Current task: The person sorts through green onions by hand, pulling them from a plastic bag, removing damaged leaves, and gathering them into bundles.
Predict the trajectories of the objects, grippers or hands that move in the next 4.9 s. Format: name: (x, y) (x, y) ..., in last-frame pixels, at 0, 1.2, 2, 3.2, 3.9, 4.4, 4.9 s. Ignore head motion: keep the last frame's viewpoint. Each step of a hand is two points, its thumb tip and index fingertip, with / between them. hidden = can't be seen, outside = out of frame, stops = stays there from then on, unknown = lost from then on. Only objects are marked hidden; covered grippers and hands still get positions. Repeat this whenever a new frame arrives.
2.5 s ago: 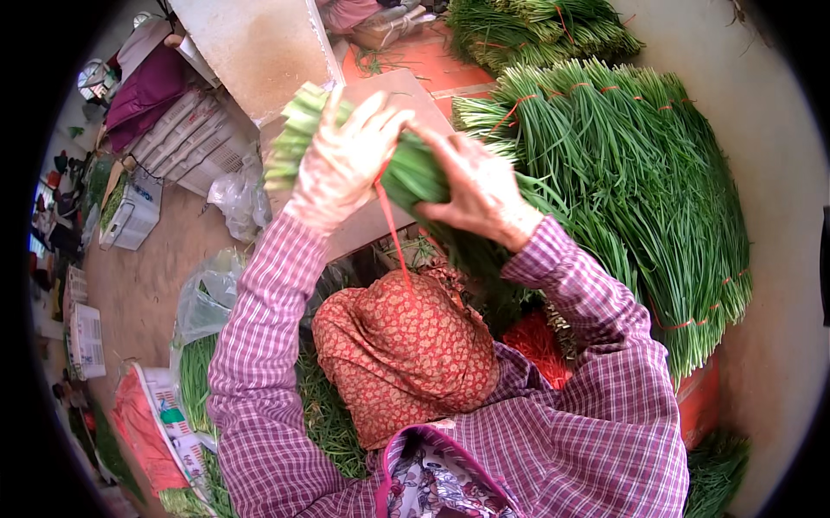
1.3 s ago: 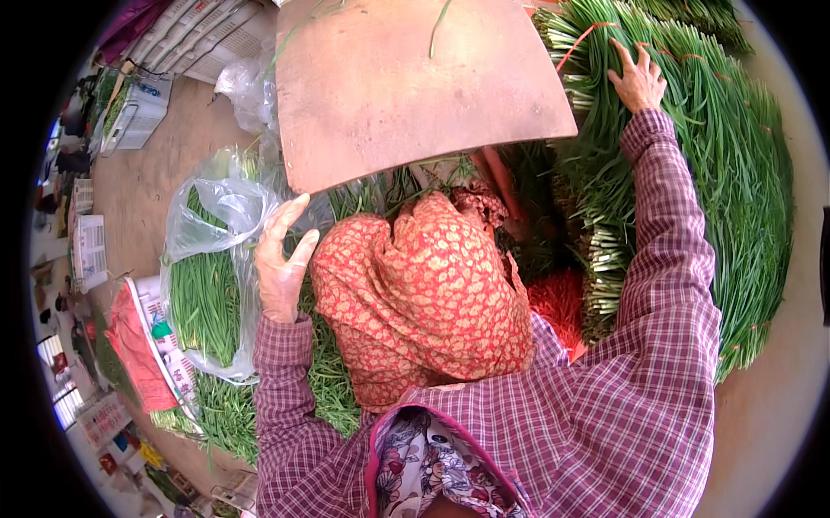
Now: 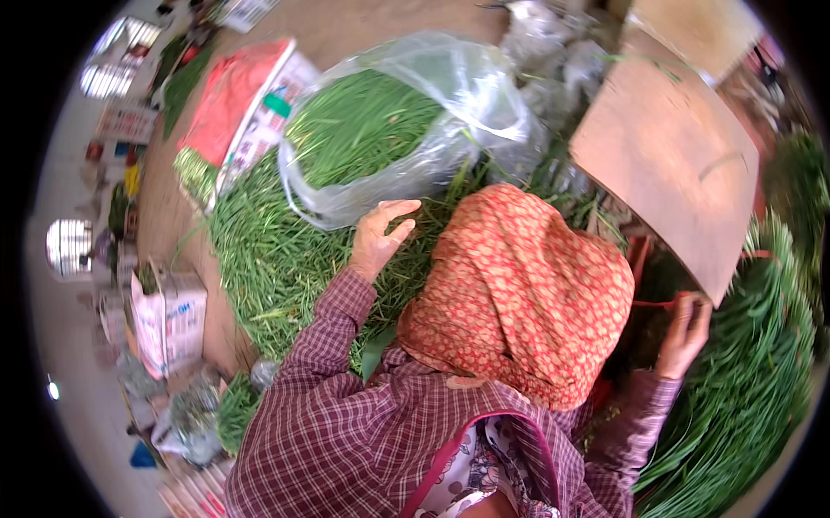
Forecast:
loose bunch of green onions: hidden (376, 147) (341, 140) (272, 192) (264, 203) (259, 221) (249, 230)
red tying string: (652, 304) hidden hidden (645, 191) stops
clear plastic bag of green onions: (402, 127) (383, 132) (394, 121) stops
left hand: (415, 226)/(419, 209) (343, 204)/(335, 204) (346, 150)/(320, 125) (283, 205)/(292, 162) (282, 219)/(245, 194) (275, 231)/(235, 204) (262, 240)/(226, 202)
right hand: (690, 296)/(686, 298) (366, 179)/(345, 152) (367, 156)/(350, 125) (276, 145)/(292, 94) (231, 149)/(228, 99) (238, 166)/(251, 130) (329, 90)/(341, 79)

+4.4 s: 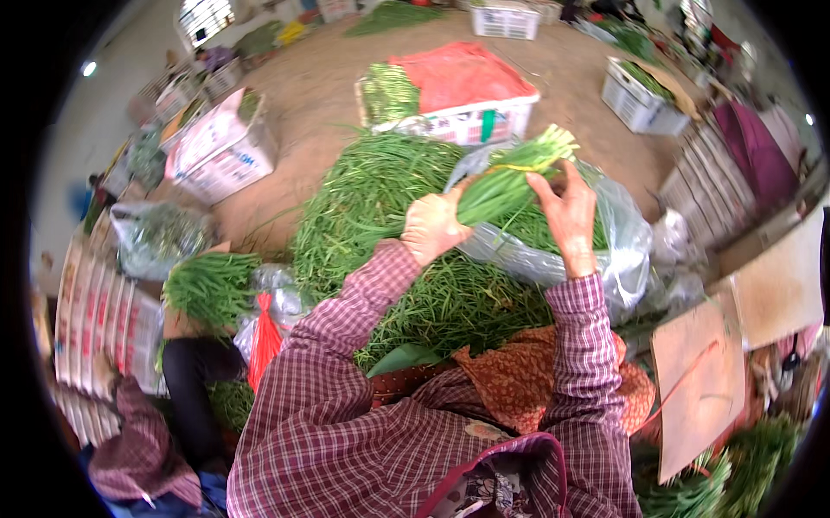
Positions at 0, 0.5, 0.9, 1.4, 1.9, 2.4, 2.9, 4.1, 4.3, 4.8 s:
loose bunch of green onions: (473, 205) (462, 201) (450, 187) (469, 186) (482, 198) (464, 192) (459, 210) (482, 232) (474, 232) (493, 251)
left hand: (475, 223)/(471, 174) (458, 215)/(476, 168) (436, 205)/(465, 156) (427, 187)/(487, 156) (442, 177)/(516, 169) (414, 182)/(486, 161) (455, 231)/(478, 206) (476, 261)/(489, 242) (473, 259)/(484, 245) (495, 277)/(517, 253)
right hand: (535, 177)/(554, 166) (611, 209)/(618, 210) (627, 254)/(638, 247) (595, 244)/(600, 251) (567, 224)/(577, 231) (601, 243)/(608, 244) (628, 239)/(633, 243) (565, 199)/(577, 195) (627, 202)/(623, 205) (558, 219)/(559, 229)

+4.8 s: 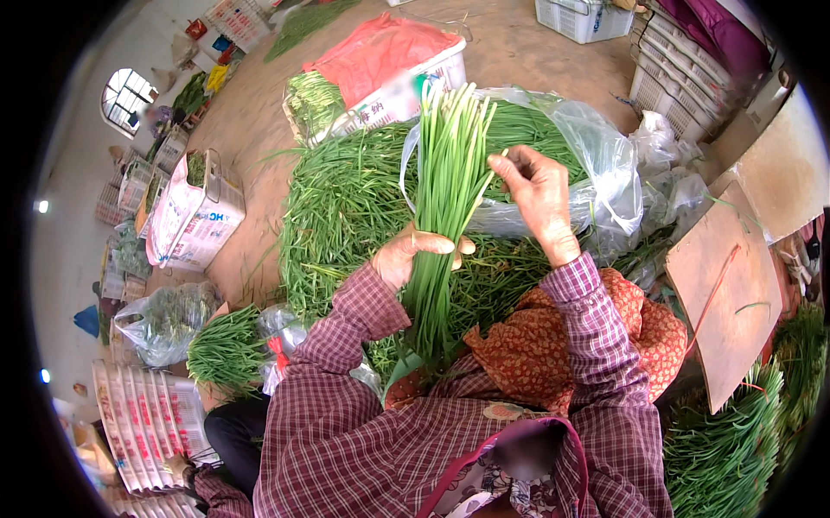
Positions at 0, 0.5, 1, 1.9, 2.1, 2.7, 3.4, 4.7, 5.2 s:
loose bunch of green onions: (438, 220) (450, 201) (569, 226) (556, 253) (528, 252) (498, 271) (492, 277) (514, 282) (514, 282)
left hand: (447, 247)/(470, 211) (474, 211)/(472, 187) (452, 212)/(466, 180) (362, 163)/(337, 144) (398, 185)/(446, 149) (470, 193)/(501, 149) (474, 198)/(509, 151) (512, 204)/(539, 169) (509, 191)/(534, 178)
right hand: (492, 157)/(502, 167) (475, 179)/(511, 146) (559, 177)/(531, 168) (553, 261)/(529, 225) (526, 256)/(499, 226) (501, 219)/(504, 207) (505, 229)/(522, 216) (552, 186)/(554, 176) (564, 189)/(570, 175)

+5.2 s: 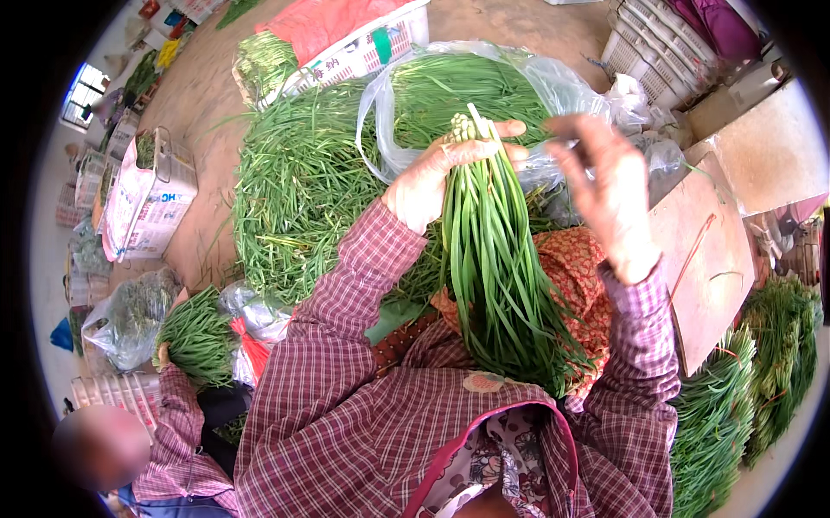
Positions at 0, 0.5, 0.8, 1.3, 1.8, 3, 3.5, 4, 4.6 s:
loose bunch of green onions: (493, 246) (491, 246) (490, 246) (494, 247) (496, 250) (506, 255) (514, 262) (393, 103) (318, 82)
left hand: (488, 146)/(512, 133) (480, 149)/(515, 122) (482, 153)/(518, 118) (493, 160)/(517, 120) (493, 144)/(508, 127) (528, 181)/(533, 120) (520, 192)/(554, 152) outside outside
right hand: (550, 147)/(558, 132) (505, 188)/(518, 181) (509, 183)/(513, 181) (510, 178)/(505, 177) (571, 161)/(568, 148) (558, 138)/(564, 131) (535, 123)/(526, 94) (467, 165)/(467, 94) (452, 141)/(460, 130)

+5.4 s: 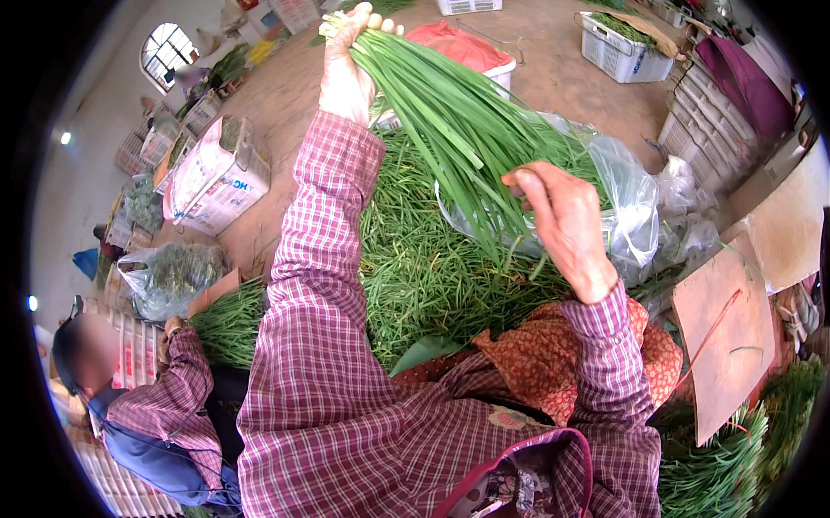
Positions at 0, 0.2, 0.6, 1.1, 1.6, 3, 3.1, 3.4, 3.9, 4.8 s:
loose bunch of green onions: (447, 117) (456, 124) (492, 117) (504, 129) (605, 154) (733, 368) stops
loose bunch of green onions: hidden hidden hidden hidden hidden (522, 141) (522, 141) (515, 143) (540, 134) (501, 118)
clear plastic bag of green onions: (555, 188) (555, 188) (555, 188) (555, 188) (555, 188) (544, 194) (541, 189) (542, 202) (553, 191) (553, 191)
left hand: (354, 24)/(359, 14) (360, 22)/(362, 13) (353, 26)/(356, 21) (630, 193)/(632, 179) (692, 174)/(693, 93) (467, 154)/(456, 133) (467, 151)/(461, 136) (460, 150)/(458, 150) (460, 158)/(447, 140) (513, 108)/(507, 86)
right hand: (511, 182)/(512, 186) (484, 182)/(491, 180) (469, 193)/(477, 186) (550, 201)/(588, 154) (628, 169)/(666, 115) (521, 153)/(523, 124) (520, 153)/(522, 124) (519, 156)/(514, 125) (545, 151)/(549, 132) (519, 166)/(535, 123)

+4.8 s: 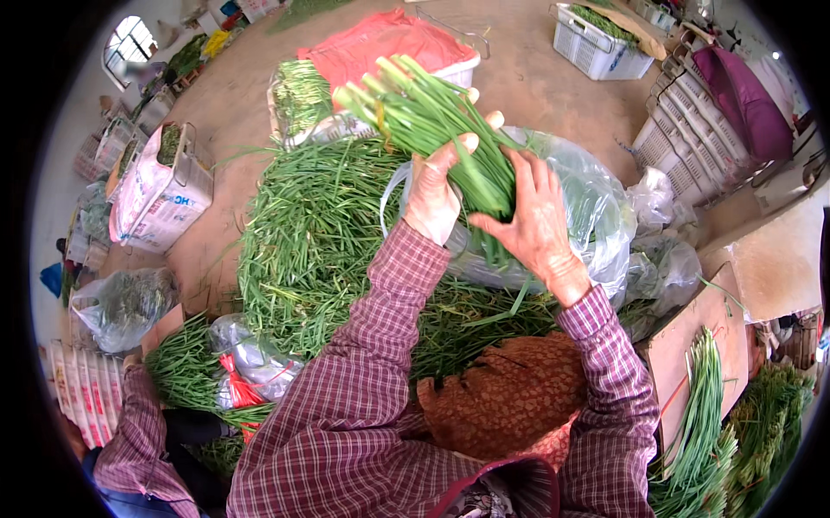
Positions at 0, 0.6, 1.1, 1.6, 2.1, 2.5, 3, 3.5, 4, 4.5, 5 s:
loose bunch of green onions: (460, 149) (437, 243) (446, 274) (423, 258) (412, 252) (395, 257) (412, 255) (386, 228) (398, 231) (398, 231) (385, 247)
left hand: (477, 142)/(472, 102) (455, 272)/(467, 228) (458, 311)/(474, 277) (427, 296)/(450, 263) (423, 284)/(438, 254) (402, 287)/(419, 257) (424, 283)/(437, 250) (389, 230)/(411, 182) (381, 228)/(426, 183) (375, 227)/(428, 180) (399, 229)/(476, 199)
right hand: (481, 209)/(506, 154) (490, 311)/(513, 285) (516, 242)/(546, 225) (622, 217)/(594, 210) (496, 243)/(524, 227) (585, 234)/(594, 220) (508, 232)/(515, 216) (539, 262)/(561, 239) (580, 239)/(590, 246) (585, 240)/(593, 243) (489, 257)/(499, 241)

